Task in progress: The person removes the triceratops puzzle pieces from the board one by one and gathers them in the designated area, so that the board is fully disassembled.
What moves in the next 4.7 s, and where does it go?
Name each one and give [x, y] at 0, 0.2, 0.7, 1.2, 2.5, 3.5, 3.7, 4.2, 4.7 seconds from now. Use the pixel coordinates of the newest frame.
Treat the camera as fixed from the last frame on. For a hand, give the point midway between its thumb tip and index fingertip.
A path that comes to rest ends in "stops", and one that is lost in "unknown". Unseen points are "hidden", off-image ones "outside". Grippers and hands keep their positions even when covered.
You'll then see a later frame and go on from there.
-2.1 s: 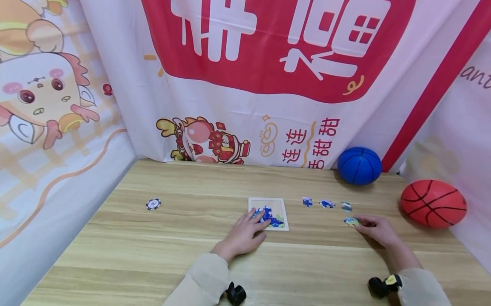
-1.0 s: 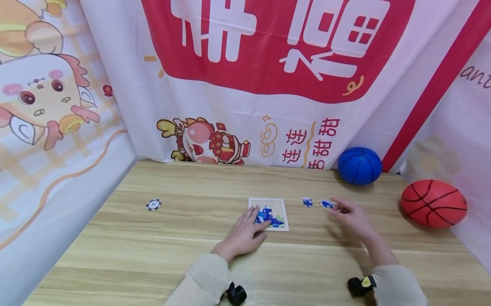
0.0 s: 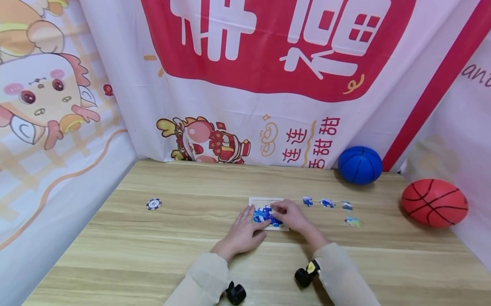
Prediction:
dark blue puzzle piece: [267, 212] [267, 212] [267, 212] [268, 212] [268, 211] [273, 207] [279, 204] [313, 200] [341, 205]
right hand: [268, 209] [267, 210] [266, 210] [265, 212] [267, 210] [273, 205] [279, 203] [313, 199] [340, 204]

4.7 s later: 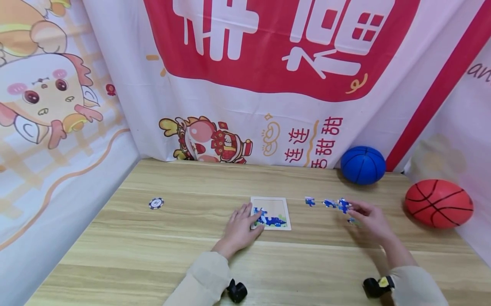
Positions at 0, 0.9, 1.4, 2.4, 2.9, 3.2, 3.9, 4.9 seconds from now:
dark blue puzzle piece: [344, 206] [336, 217] stops
right hand: [343, 204] [335, 216] [333, 215] [334, 213] [327, 204] [303, 201] [263, 208] [259, 211]

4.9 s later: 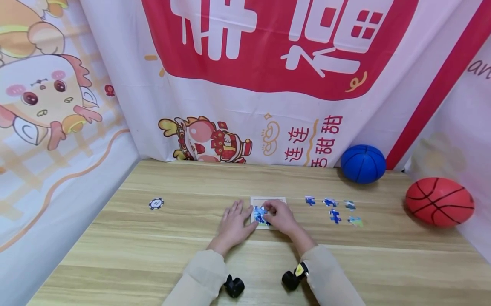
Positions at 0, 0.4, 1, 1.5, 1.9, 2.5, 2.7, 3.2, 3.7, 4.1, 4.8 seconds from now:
light blue puzzle piece: [259, 211] [259, 211] [261, 211] [275, 201] [301, 202] [319, 210] [318, 212] [315, 215] stops
right hand: [259, 211] [259, 210] [258, 209] [274, 201] [299, 200] [318, 209] [317, 210] [313, 213] stops

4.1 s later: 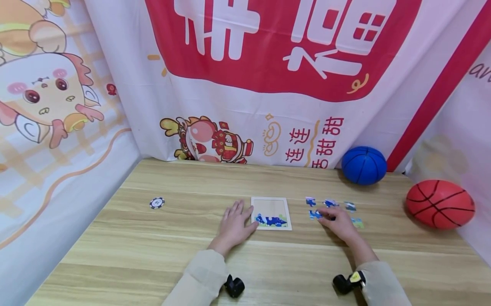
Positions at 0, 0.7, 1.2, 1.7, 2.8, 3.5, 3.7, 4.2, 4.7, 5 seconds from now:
blue and green corner puzzle piece: [282, 222] [282, 222] [282, 222] [282, 222] [282, 221] [282, 220] [285, 218] [313, 214] [352, 220] [365, 227]
right hand: [314, 213] [314, 210] [298, 209] [280, 222] [281, 222] [281, 220] [284, 218] [312, 213] [350, 219] [365, 226]

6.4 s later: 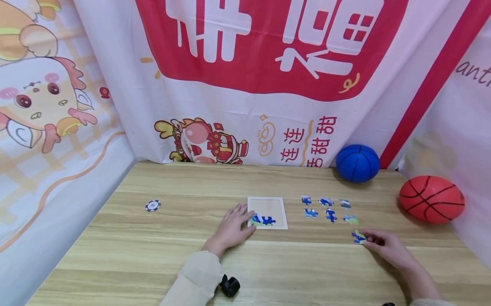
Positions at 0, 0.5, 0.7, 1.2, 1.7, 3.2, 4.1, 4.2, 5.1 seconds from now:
right hand: [357, 236] [356, 237] [356, 236] [345, 220] [299, 213] [266, 221] stops

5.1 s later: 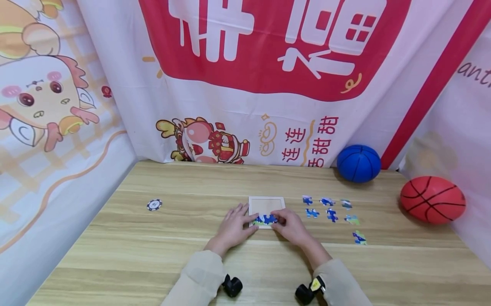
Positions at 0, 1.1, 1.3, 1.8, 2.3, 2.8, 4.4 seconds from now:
blue and white edge puzzle piece: [269, 219] [316, 216] [331, 218] [347, 229] [343, 233] [340, 233] [339, 233]
right hand: [267, 219] [313, 215] [328, 217] [346, 228] [341, 230] stops

